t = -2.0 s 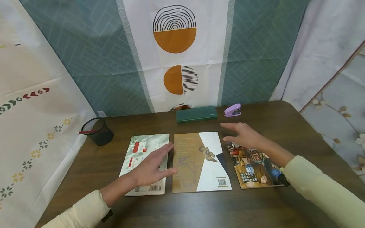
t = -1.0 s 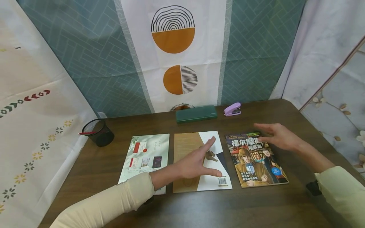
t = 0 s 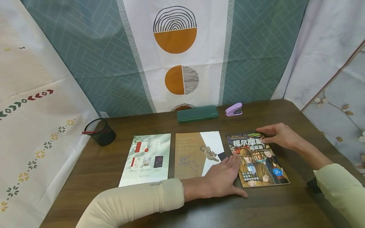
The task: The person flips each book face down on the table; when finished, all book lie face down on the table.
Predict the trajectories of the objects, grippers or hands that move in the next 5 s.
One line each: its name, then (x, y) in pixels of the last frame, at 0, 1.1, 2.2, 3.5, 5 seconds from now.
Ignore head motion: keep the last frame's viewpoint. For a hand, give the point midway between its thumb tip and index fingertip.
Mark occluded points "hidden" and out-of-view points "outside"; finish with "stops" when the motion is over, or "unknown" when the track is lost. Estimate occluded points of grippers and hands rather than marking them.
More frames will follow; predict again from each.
detective book with illustrated front and black back cover: (258, 159) (259, 161) (262, 140) (250, 130) (246, 140)
left hand: (243, 176) (244, 174) (235, 152) (222, 135) (227, 162)
right hand: (257, 135) (261, 139) (275, 139) (277, 128) (259, 109)

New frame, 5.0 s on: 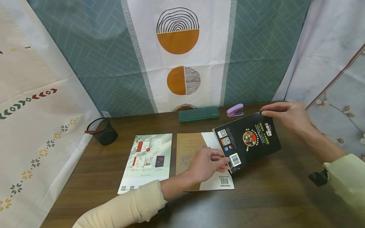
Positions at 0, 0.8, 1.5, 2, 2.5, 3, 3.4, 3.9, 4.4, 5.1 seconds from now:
detective book with illustrated front and black back cover: (248, 141) (249, 148) (248, 152) (247, 153) (247, 154) (248, 155) (248, 155) (248, 156) (249, 157) (254, 159)
left hand: (228, 162) (240, 172) (244, 175) (244, 178) (243, 180) (236, 166) (226, 152) (227, 153) (230, 160) (234, 167)
right hand: (261, 110) (249, 115) (243, 122) (240, 124) (241, 125) (250, 130) unknown

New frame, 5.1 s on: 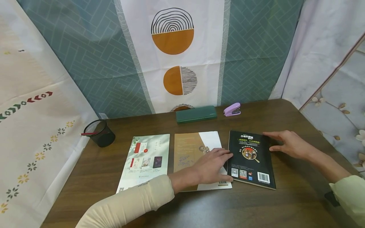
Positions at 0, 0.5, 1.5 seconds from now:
left hand: (231, 166) (234, 169) (238, 173)
right hand: (265, 142) (263, 141) (257, 138)

